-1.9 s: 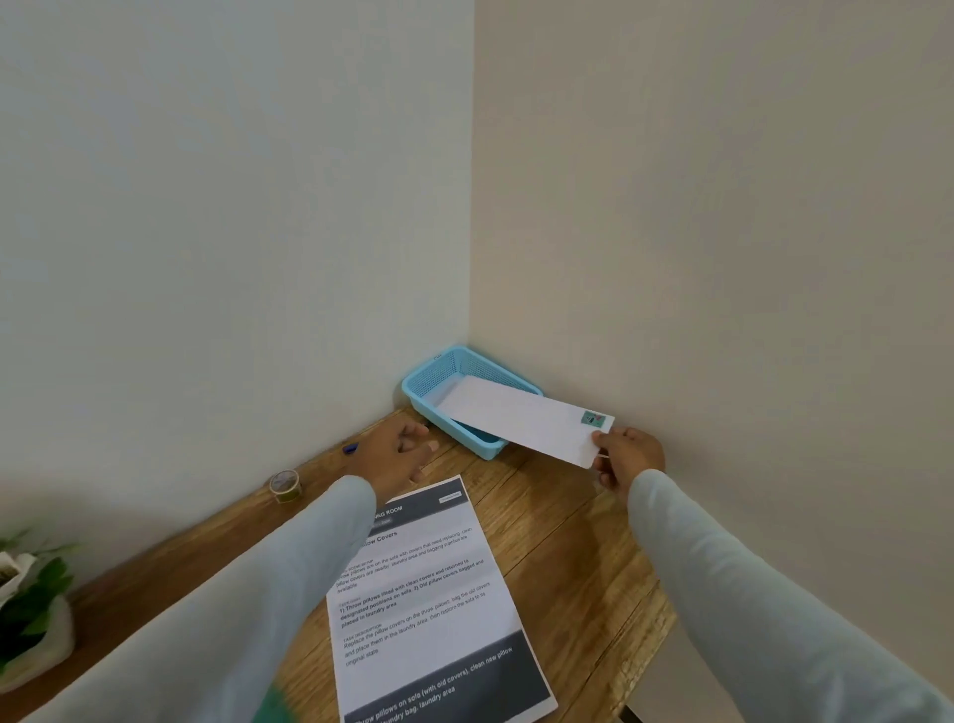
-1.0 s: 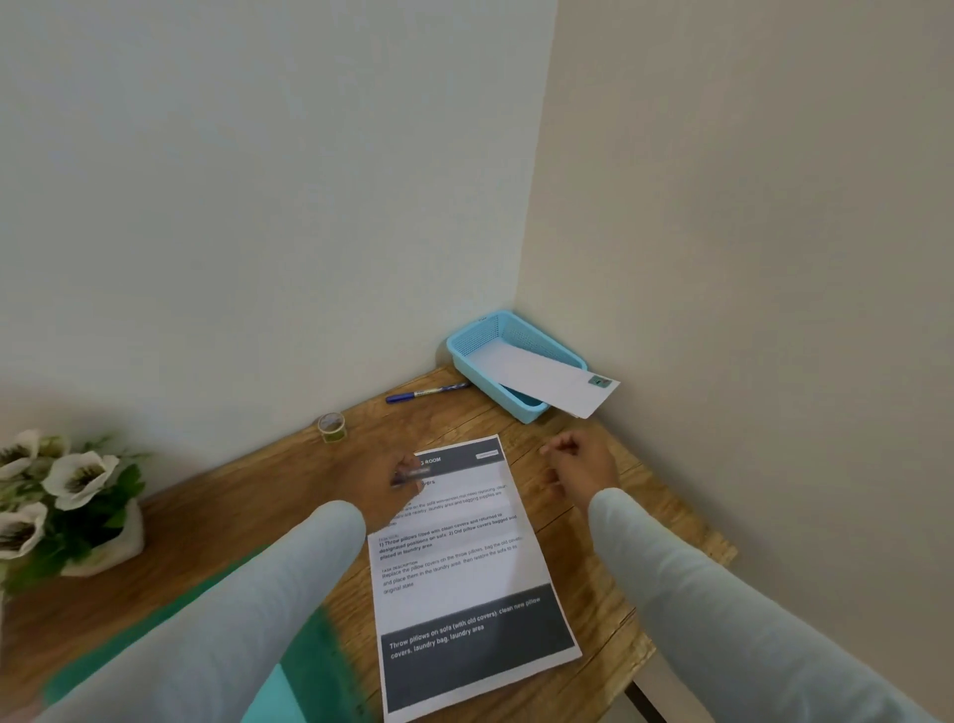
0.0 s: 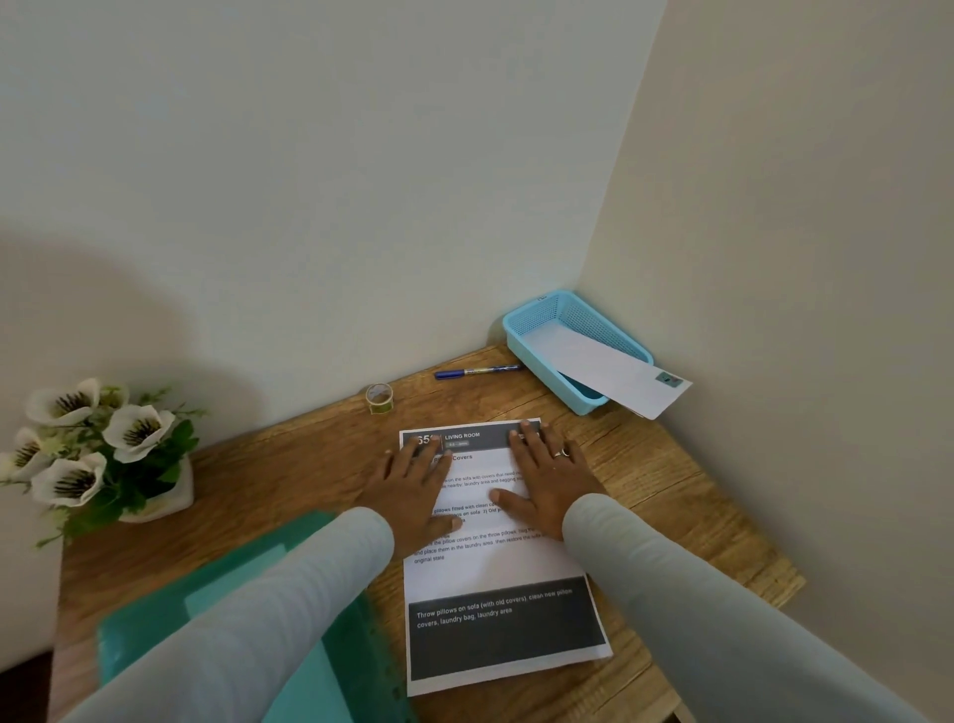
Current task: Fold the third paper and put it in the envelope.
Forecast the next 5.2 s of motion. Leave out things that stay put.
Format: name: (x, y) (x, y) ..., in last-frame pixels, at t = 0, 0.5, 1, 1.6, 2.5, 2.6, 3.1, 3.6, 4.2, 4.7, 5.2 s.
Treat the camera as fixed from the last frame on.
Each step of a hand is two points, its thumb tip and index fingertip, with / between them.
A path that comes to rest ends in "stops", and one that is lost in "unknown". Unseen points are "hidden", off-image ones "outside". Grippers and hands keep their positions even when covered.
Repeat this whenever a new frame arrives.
printed sheet of paper: (492, 549) (491, 547) (492, 548) (489, 549) (486, 568) (483, 567) (480, 544) (480, 543) (492, 540) (493, 544) (488, 537)
left hand: (463, 510)/(447, 445) (462, 493)/(441, 413) (459, 498)/(455, 415) (459, 496)/(447, 410) (460, 509)/(455, 474) (463, 518)/(457, 473) (466, 484)/(464, 443) (457, 486)/(444, 437) (447, 485)/(434, 427) (446, 498)/(449, 449) (441, 465)/(444, 435)
right hand: (493, 486)/(514, 428) (492, 497)/(513, 427) (499, 504)/(513, 413) (512, 483)/(512, 399) (490, 503)/(496, 485) (485, 520)/(491, 483) (482, 500)/(497, 452) (481, 493)/(502, 442) (513, 495)/(535, 438) (513, 504)/(515, 432) (526, 458)/(515, 436)

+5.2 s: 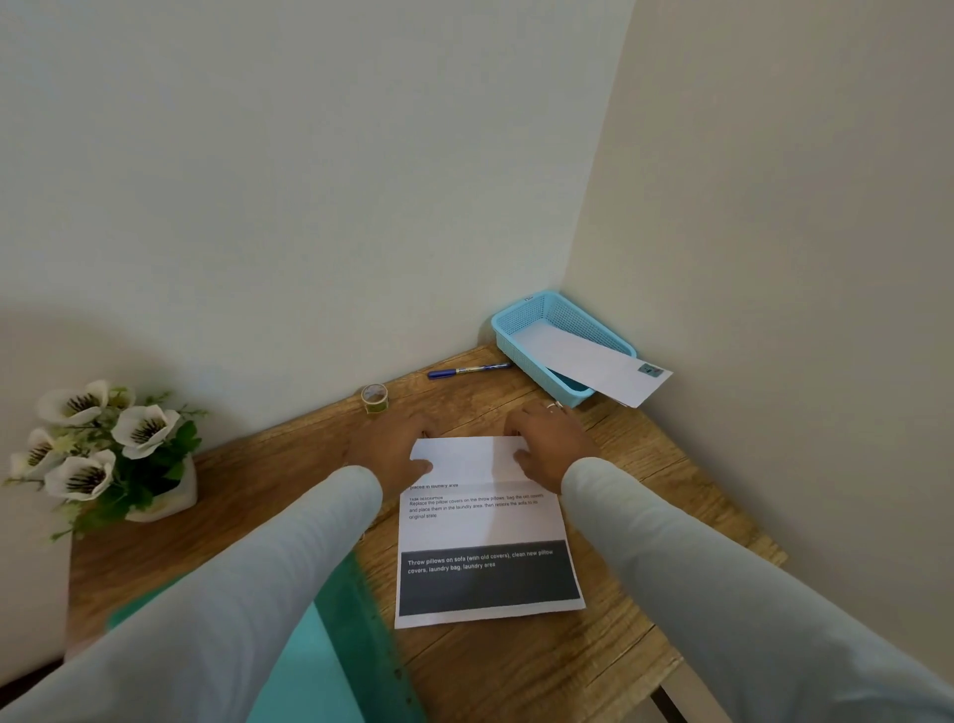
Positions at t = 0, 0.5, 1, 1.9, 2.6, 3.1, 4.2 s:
printed sheet of paper: (481, 526) (486, 534) (480, 531) (477, 530) (485, 533) (482, 524) (482, 502)
left hand: (434, 458)/(436, 430) (443, 496)/(443, 483) (462, 503)/(460, 465) (429, 501)/(418, 454) (449, 518)/(444, 464) (452, 505)/(445, 442) (476, 522)/(466, 481)
right hand: (515, 448)/(505, 428) (523, 485)/(515, 466) (502, 504)/(502, 463) (523, 498)/(543, 453) (509, 524)/(514, 459) (514, 491)/(509, 444) (496, 521)/(506, 481)

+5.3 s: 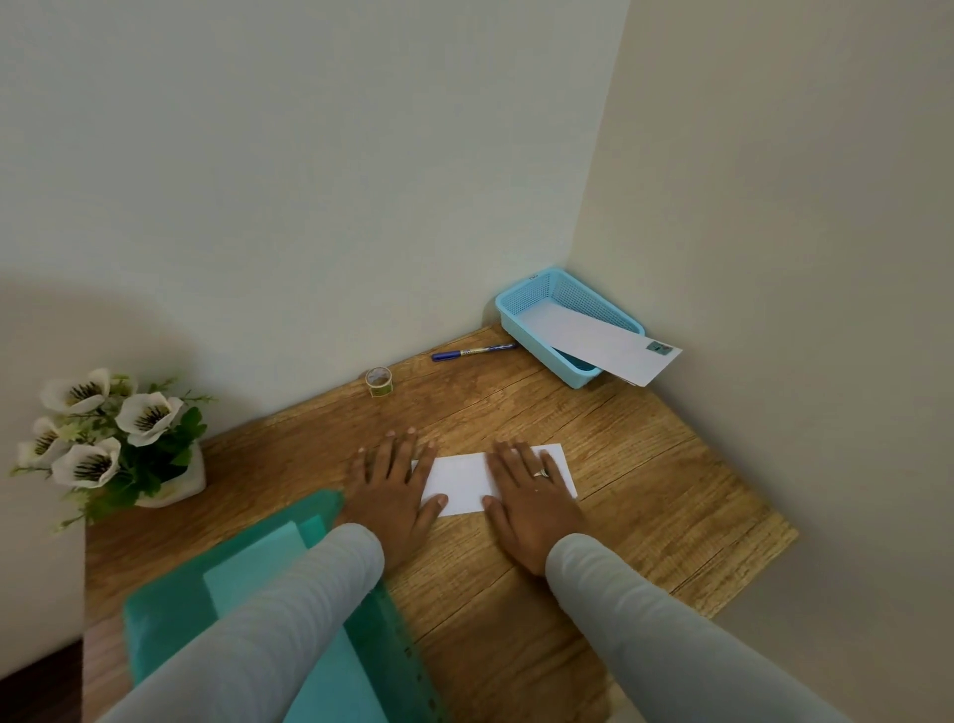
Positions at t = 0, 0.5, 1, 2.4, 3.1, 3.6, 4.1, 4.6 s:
printed sheet of paper: (480, 482) (514, 477) (482, 482) (495, 477) (477, 440) (454, 407) (477, 418) (501, 398)
left hand: (446, 490)/(430, 436) (516, 498)/(503, 443) (446, 490)/(429, 439) (446, 453)/(446, 443) (473, 380)/(472, 382) (400, 344)/(403, 349) (482, 398)/(483, 385) (469, 385)/(464, 365)
right hand: (485, 491)/(491, 444) (540, 481)/(552, 436) (517, 481)/(538, 433) (523, 473)/(531, 434) (477, 395)/(473, 415) (542, 407)/(533, 420) (495, 380)/(489, 378) (509, 359)/(503, 376)

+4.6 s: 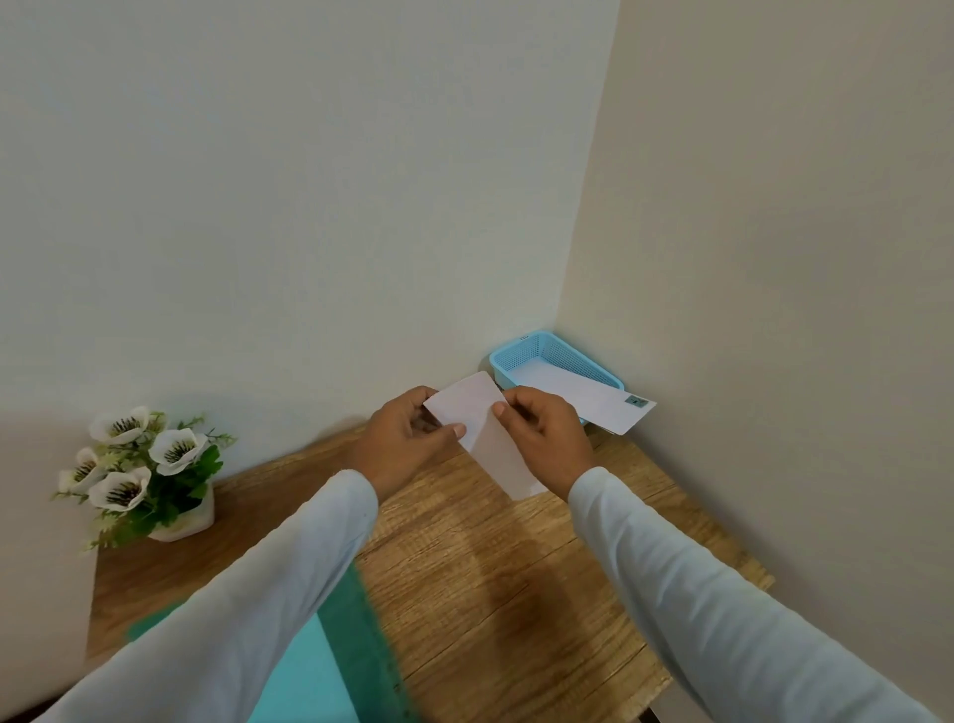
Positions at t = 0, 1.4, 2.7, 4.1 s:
printed sheet of paper: (489, 437) (487, 502) (480, 505) (472, 519)
green plastic folder: (313, 648) (313, 648) (313, 648) outside
left hand: (461, 424)/(457, 408) (430, 492)/(427, 474) (432, 524)/(443, 485) outside
right hand: (496, 403)/(491, 416) (553, 483)/(552, 469) (523, 527)/(530, 483) outside

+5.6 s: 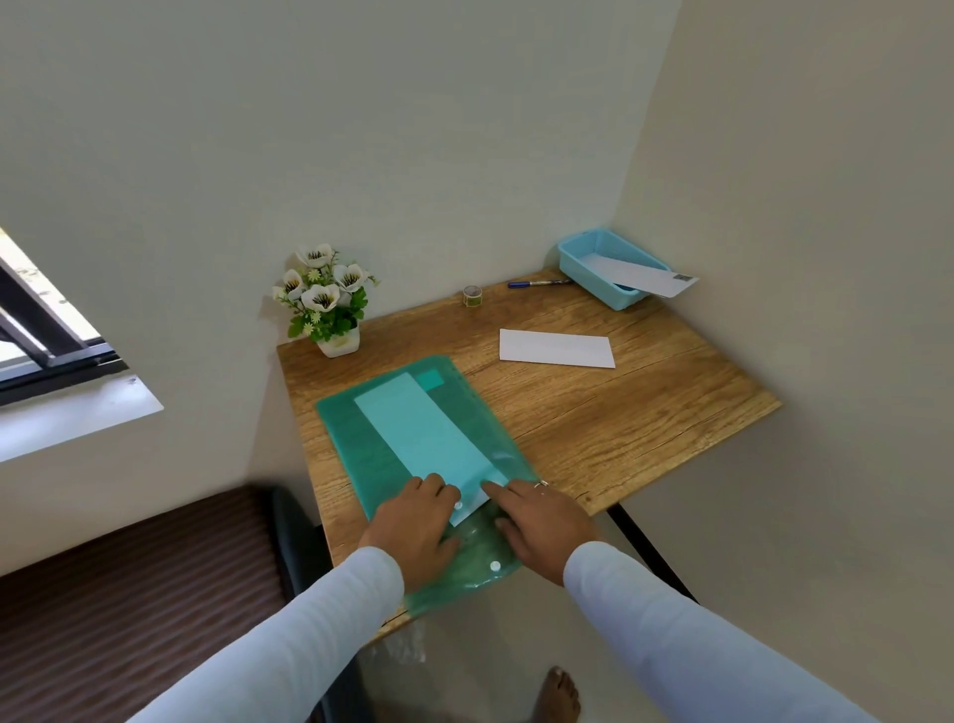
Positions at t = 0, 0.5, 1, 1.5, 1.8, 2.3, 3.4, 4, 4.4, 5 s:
plain white envelope: (432, 443) (430, 443) (428, 440) (422, 441) (423, 441) (435, 454) (464, 465) (502, 343) (484, 362) (513, 356)
left hand: (459, 527)/(457, 498) (436, 494)/(449, 472) (432, 501)/(448, 475) (430, 507)/(446, 476) (429, 512)/(445, 475) (446, 533)/(442, 485) (442, 519)/(434, 472) (430, 464)/(434, 463) (448, 366)/(463, 382) (492, 384)/(496, 368)
right hand: (500, 516)/(484, 478) (461, 520)/(475, 502) (455, 512)/(470, 506) (448, 516)/(458, 482) (468, 507)/(462, 477) (490, 519)/(486, 515) (509, 462)/(509, 462) (557, 325)/(548, 323) (528, 391)/(523, 378) (547, 346)/(561, 314)

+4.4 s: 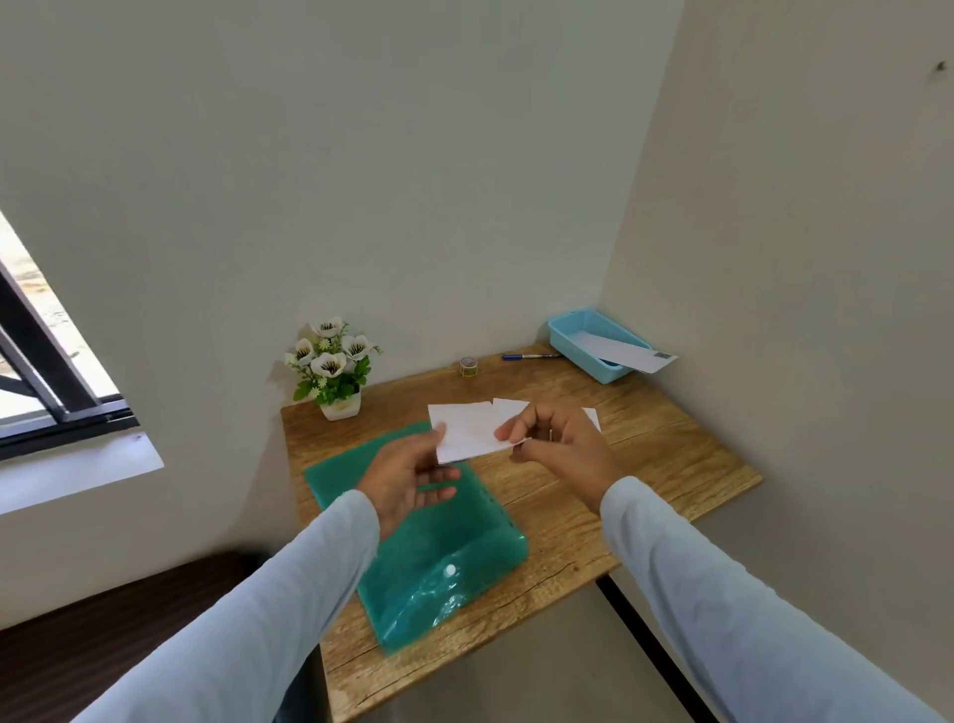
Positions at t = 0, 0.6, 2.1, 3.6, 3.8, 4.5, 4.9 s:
plain white envelope: (477, 428) (505, 418) (493, 414) (484, 438) (485, 446) (498, 459) (501, 457)
left hand: (443, 430)/(457, 445) (483, 448)/(487, 433) (508, 382)/(509, 381) (518, 398)/(524, 392) (522, 399)/(524, 396) (514, 399)/(519, 398) (511, 393)/(506, 400)
right hand: (516, 455)/(510, 442) (534, 414)/(548, 385) (542, 387)/(543, 386) (531, 416)/(528, 408) (531, 417)/(528, 408) (534, 388)/(533, 401) (540, 389)/(534, 401)

